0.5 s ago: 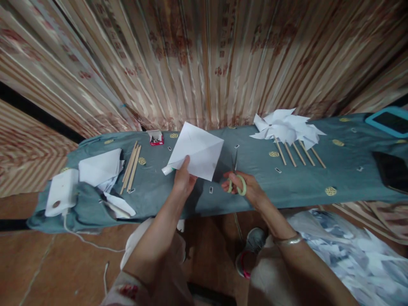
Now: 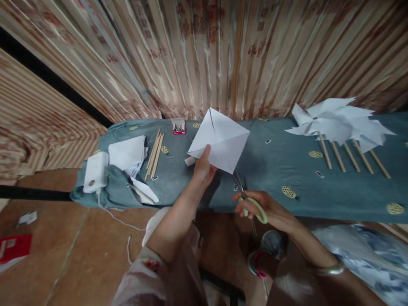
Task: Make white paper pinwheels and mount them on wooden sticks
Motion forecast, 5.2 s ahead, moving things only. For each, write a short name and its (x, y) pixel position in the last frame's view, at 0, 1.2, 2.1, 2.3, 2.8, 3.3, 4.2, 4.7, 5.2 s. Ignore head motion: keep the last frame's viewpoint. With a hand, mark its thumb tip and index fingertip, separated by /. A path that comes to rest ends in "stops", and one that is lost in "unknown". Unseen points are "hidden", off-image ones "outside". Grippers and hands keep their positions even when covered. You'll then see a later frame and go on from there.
white square paper with diagonal slits: (218, 140) (222, 141) (222, 140) (221, 140) (226, 143) (227, 144) (232, 149) stops
green-handled scissors: (244, 197) (242, 186) (241, 186) (241, 186) (242, 184) stops
left hand: (209, 146)/(211, 142) (212, 146)/(215, 145) (213, 146)/(213, 146) (213, 145)/(213, 144) (217, 147)/(217, 146) (218, 150)/(219, 148) (222, 152)/(223, 151) stops
right hand: (236, 202)/(233, 203) (234, 192)/(234, 195) (233, 191)/(234, 195) (232, 193)/(235, 195) (232, 192)/(235, 194) (232, 190)/(235, 193) (232, 188)/(238, 192) stops

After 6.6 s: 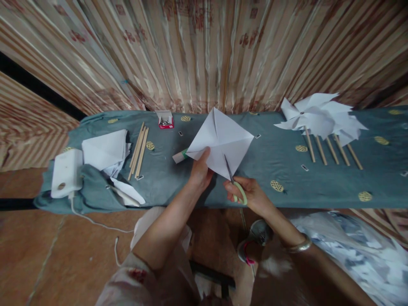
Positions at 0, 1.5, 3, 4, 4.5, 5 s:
white square paper with diagonal slits: (219, 144) (249, 153) (216, 137) (221, 140) (225, 141) (226, 142)
green-handled scissors: (233, 181) (283, 159) (242, 185) stops
left hand: (209, 148)/(211, 146) (219, 144)/(235, 149) (220, 148)/(211, 138) (225, 152)/(217, 141) (229, 154)/(221, 144) (230, 154)/(222, 146)
right hand: (222, 187)/(229, 193) (265, 163)/(269, 159) (233, 194)/(234, 196) (234, 193)/(234, 193) stops

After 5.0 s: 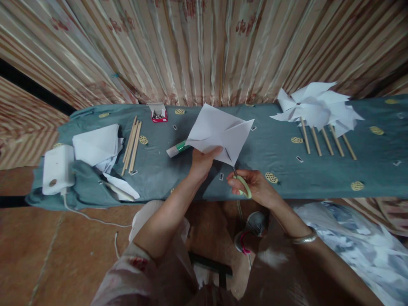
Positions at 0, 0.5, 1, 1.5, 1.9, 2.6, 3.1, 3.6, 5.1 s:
white square paper with diagonal slits: (219, 134) (220, 135) (222, 138) (225, 140) (225, 140) (226, 141) (225, 141) (223, 140) (227, 156)
green-handled scissors: (235, 174) (235, 174) (237, 173) (237, 173) (237, 173) (237, 174) (237, 173) (237, 177) (267, 166)
left hand: (223, 147)/(216, 139) (225, 148)/(215, 137) (227, 151)/(217, 142) (229, 153)/(220, 147) (229, 153)/(221, 147) (229, 154)/(221, 149) (229, 153)/(220, 147) (225, 151)/(217, 144) (178, 154)/(178, 145)
right hand: (226, 184)/(229, 184) (226, 185)/(230, 183) (226, 183)/(230, 181) (226, 182)/(230, 181) (228, 179)/(231, 181) (226, 181)/(231, 181) (227, 179)/(231, 181) (227, 187)/(232, 186) (270, 171)/(278, 164)

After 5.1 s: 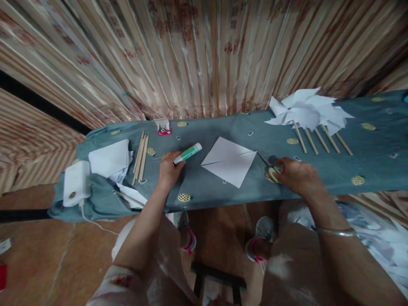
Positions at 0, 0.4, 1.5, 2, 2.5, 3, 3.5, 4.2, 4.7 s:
green-handled scissors: (269, 168) (269, 170) (280, 174) stops
green and white glue stick: (188, 153) (196, 149) (253, 146) (243, 146) (239, 147) (237, 146) (232, 148) (238, 150) (238, 147)
white glue stick cap: (177, 161) (183, 161) (193, 157) stops
left hand: (183, 162)/(182, 153) (193, 159)/(193, 157) (188, 163)/(196, 148) (233, 179)/(236, 165) (236, 184)/(235, 168) stops
right hand: (271, 172)/(278, 165) (262, 161)/(263, 159) (241, 150)/(244, 155) (232, 154)/(235, 156) (230, 156)/(236, 157) (228, 155)/(233, 156) (225, 157)/(231, 157) (230, 159)/(235, 158) (230, 157)/(235, 156)

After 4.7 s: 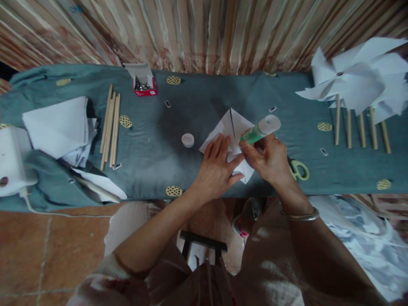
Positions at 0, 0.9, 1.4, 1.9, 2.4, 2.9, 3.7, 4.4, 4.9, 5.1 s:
green and white glue stick: (259, 132) (252, 130) (258, 133) (257, 129) (251, 133) (302, 129) (271, 139) (254, 145) (242, 146) (225, 144)
white glue stick cap: (187, 140) (187, 140) (187, 140) (187, 140) (187, 140) (187, 140) (220, 145) (222, 149) (217, 152) (200, 154)
left hand: (239, 176)/(243, 156) (240, 177)/(242, 157) (239, 176)/(244, 155) (239, 176)/(243, 157) (240, 176)/(242, 157) (241, 172)/(243, 152) (222, 154)/(217, 140) (227, 159)/(223, 142) (224, 162)/(220, 146) (219, 156)/(214, 143)
right hand: (241, 143)/(246, 140) (235, 141)/(242, 142) (240, 144)/(247, 146) (239, 140)/(244, 139) (235, 145)/(242, 144) (288, 127)/(283, 134) (272, 136)/(271, 137) (255, 144)/(251, 144) (237, 145)/(236, 148) (233, 150)/(228, 150)

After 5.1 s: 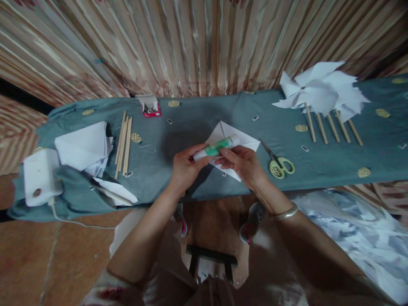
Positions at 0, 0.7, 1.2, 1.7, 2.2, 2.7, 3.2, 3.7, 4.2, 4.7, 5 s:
green and white glue stick: (218, 148) (179, 141) (174, 143) stops
white glue stick cap: (198, 156) (174, 153) (160, 151) stops
left hand: (213, 157)/(209, 148) (187, 155)/(182, 137) (228, 174)/(229, 172) (229, 174)/(231, 174) (227, 170)/(228, 165) stops
right hand: (222, 149)/(220, 152) (250, 160)/(241, 154) (248, 163)/(238, 156) (240, 169)/(235, 167) (233, 161)/(233, 162) (233, 159)/(233, 159) (234, 157)/(233, 158) (232, 158)/(233, 157) (233, 158)/(232, 158) (236, 162)/(225, 155) (234, 162)/(223, 156)

